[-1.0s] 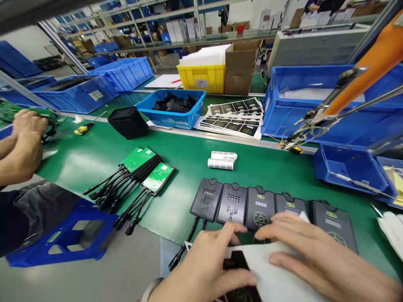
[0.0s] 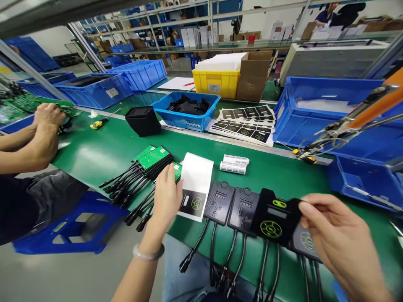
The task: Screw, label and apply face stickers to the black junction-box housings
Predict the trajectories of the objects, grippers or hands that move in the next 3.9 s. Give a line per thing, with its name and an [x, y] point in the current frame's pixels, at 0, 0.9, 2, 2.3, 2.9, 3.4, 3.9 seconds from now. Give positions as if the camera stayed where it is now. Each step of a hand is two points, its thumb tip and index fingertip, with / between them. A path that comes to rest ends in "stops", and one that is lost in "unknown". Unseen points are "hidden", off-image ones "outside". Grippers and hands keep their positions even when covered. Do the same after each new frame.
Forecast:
black and green face sticker: [275, 218] [247, 211] stops
left hand: [180, 178]/[176, 166] [219, 226]/[229, 220] [219, 232]/[232, 222] [220, 232]/[233, 222] [221, 232]/[232, 222] [221, 230]/[233, 222] [220, 228]/[233, 221]
right hand: [300, 204]/[302, 206] [256, 194]/[261, 196] [257, 196]/[260, 197] stops

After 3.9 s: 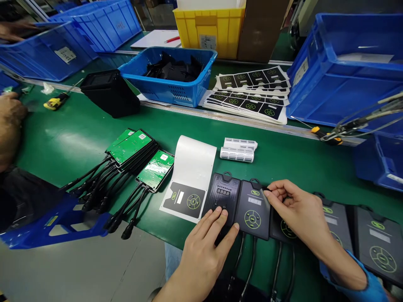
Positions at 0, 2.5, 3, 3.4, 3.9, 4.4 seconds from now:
black and green face sticker: [185, 200] hidden [226, 198] [223, 201] stops
left hand: [223, 232]/[238, 224] [221, 176]/[231, 158] [202, 232]/[204, 223] [201, 229]/[203, 221] [203, 226]/[205, 219] [202, 225]/[205, 219]

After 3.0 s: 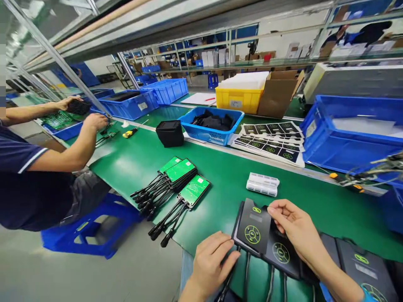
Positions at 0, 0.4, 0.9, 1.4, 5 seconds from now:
right hand: [267, 207]/[269, 210] [261, 207]/[265, 212] [261, 208]/[265, 212] [262, 211]/[263, 214] outside/[386, 300]

